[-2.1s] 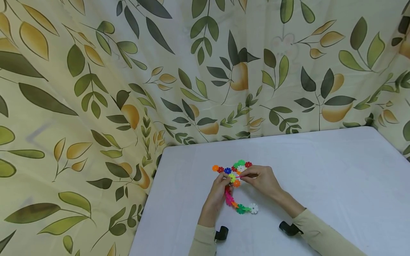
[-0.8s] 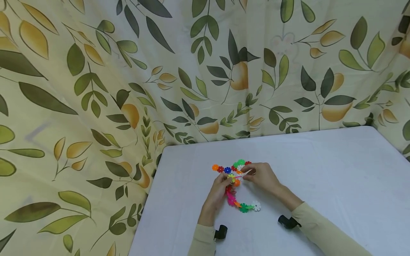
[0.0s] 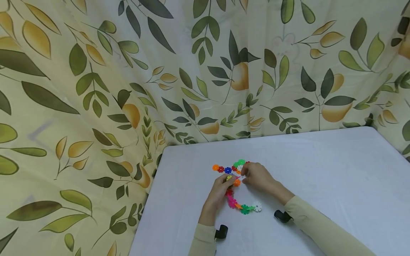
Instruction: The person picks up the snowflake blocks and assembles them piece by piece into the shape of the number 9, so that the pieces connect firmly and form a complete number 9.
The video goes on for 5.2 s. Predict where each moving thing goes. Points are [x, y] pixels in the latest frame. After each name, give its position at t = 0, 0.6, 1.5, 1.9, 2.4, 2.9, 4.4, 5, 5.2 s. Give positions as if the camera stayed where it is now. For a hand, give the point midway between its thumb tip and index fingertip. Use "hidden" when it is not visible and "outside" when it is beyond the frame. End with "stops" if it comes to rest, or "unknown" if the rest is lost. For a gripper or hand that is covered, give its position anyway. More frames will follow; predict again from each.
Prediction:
pink snowflake block: [235, 178] [232, 177] hidden hidden hidden hidden [227, 183] stops
white snowflake block: [243, 178] [241, 176] [240, 177] [239, 177] [237, 177] [234, 175] [230, 177] stops

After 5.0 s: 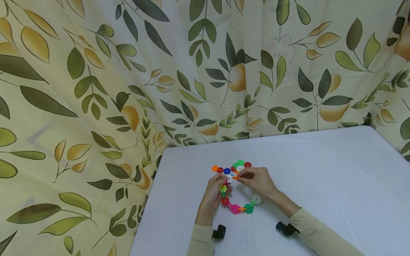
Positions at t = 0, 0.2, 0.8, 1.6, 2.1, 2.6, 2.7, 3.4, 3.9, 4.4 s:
white snowflake block: [240, 169] [240, 169] [240, 169] [240, 172] [241, 170] [239, 174] [237, 175] [237, 177] stops
right hand: [244, 179] [244, 179] [245, 180] [247, 173] [250, 171] [248, 172] [248, 174] [248, 178] [248, 180] [247, 176]

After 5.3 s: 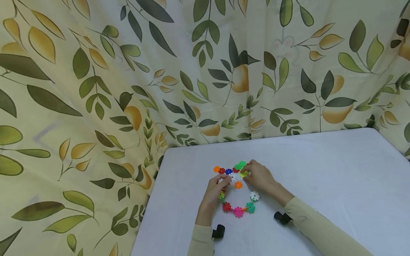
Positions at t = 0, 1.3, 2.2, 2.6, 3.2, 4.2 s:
white snowflake block: [220, 181] [224, 188] [226, 190] [226, 189] hidden hidden
lime snowflake block: [243, 174] [238, 177] [239, 180] [239, 179] hidden [233, 180]

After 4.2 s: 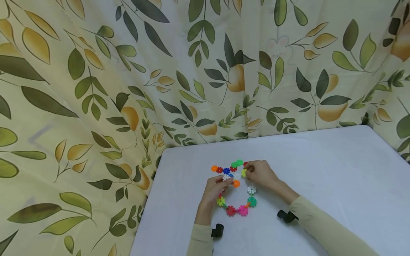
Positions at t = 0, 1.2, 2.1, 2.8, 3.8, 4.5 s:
white snowflake block: [226, 178] [224, 177] [216, 177] hidden [220, 187] [219, 188]
yellow snowflake block: [244, 173] [235, 178] [228, 175] [225, 175] stops
left hand: [238, 180] [236, 178] [231, 176] stops
right hand: [252, 171] [244, 176] [245, 176] [242, 176] [240, 178] [240, 183]

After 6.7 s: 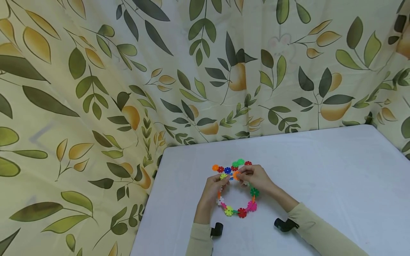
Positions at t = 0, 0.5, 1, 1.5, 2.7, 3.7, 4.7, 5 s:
curved chain of multicolored snowflake blocks: [229, 211] [233, 213] [233, 214] [234, 215] stops
pink snowflake block: [224, 206] [227, 208] [227, 209] [227, 211] [229, 213] [232, 214] stops
white snowflake block: [220, 202] [223, 203] [222, 204] [223, 207] [223, 211] [226, 212] stops
orange snowflake block: [219, 195] [222, 196] [221, 198] [222, 200] [221, 203] [224, 205] stops
yellow snowflake block: [224, 176] [226, 178] [225, 179] [225, 180] hidden [223, 187] stops
orange snowflake block: [236, 176] [237, 178] [237, 179] [238, 181] [232, 180] [230, 178] stops
red snowflake block: [248, 164] [248, 164] [248, 164] [249, 165] [239, 176] [238, 179] stops
right hand: [244, 176] [246, 178] [250, 171] [257, 164] [247, 177] [246, 182] [244, 178] [246, 182]

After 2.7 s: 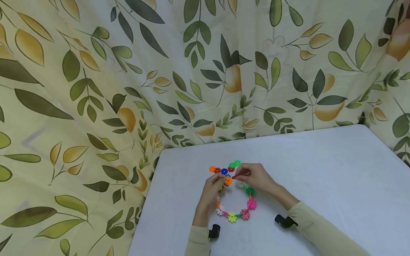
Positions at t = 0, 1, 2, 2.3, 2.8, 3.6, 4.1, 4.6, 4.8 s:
pink snowflake block: [226, 214] [229, 215] [232, 215] [232, 216] [233, 215] [232, 215] [241, 214] [236, 216] [236, 216]
white snowflake block: [220, 212] [223, 213] [226, 215] [225, 215] [226, 215] [226, 215] stops
orange snowflake block: [218, 204] [220, 206] [222, 208] [221, 209] [222, 208] [222, 207] [224, 208] stops

